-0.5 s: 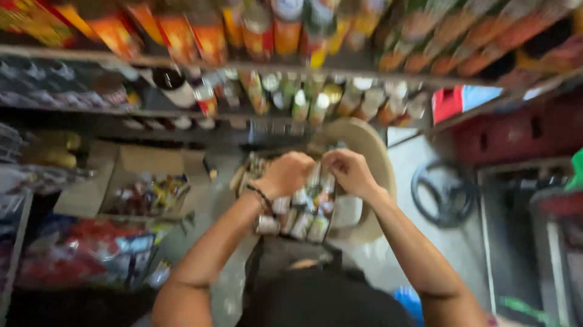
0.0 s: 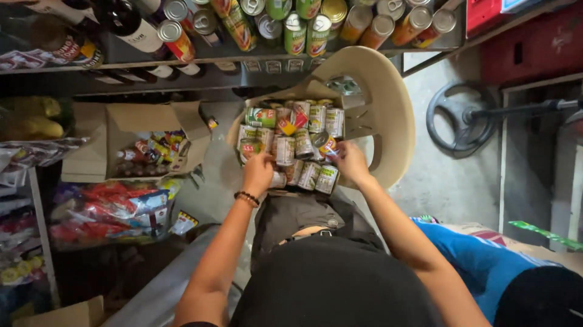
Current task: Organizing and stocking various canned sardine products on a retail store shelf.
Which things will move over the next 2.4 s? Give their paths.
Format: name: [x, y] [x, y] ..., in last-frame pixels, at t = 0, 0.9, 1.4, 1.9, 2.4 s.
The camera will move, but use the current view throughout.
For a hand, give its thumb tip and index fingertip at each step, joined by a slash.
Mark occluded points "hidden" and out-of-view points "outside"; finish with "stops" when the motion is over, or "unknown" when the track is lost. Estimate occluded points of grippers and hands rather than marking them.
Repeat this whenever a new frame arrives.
yellow 555 sardine can: [328, 146] [320, 152] [314, 133] outside hidden
left hand: [271, 159]/[272, 156] [311, 168]/[312, 162] [315, 149]/[313, 133] [356, 25]/outside unknown
right hand: [335, 157]/[335, 146] [314, 163]/[325, 156] [318, 157]/[321, 143] [338, 35]/outside unknown

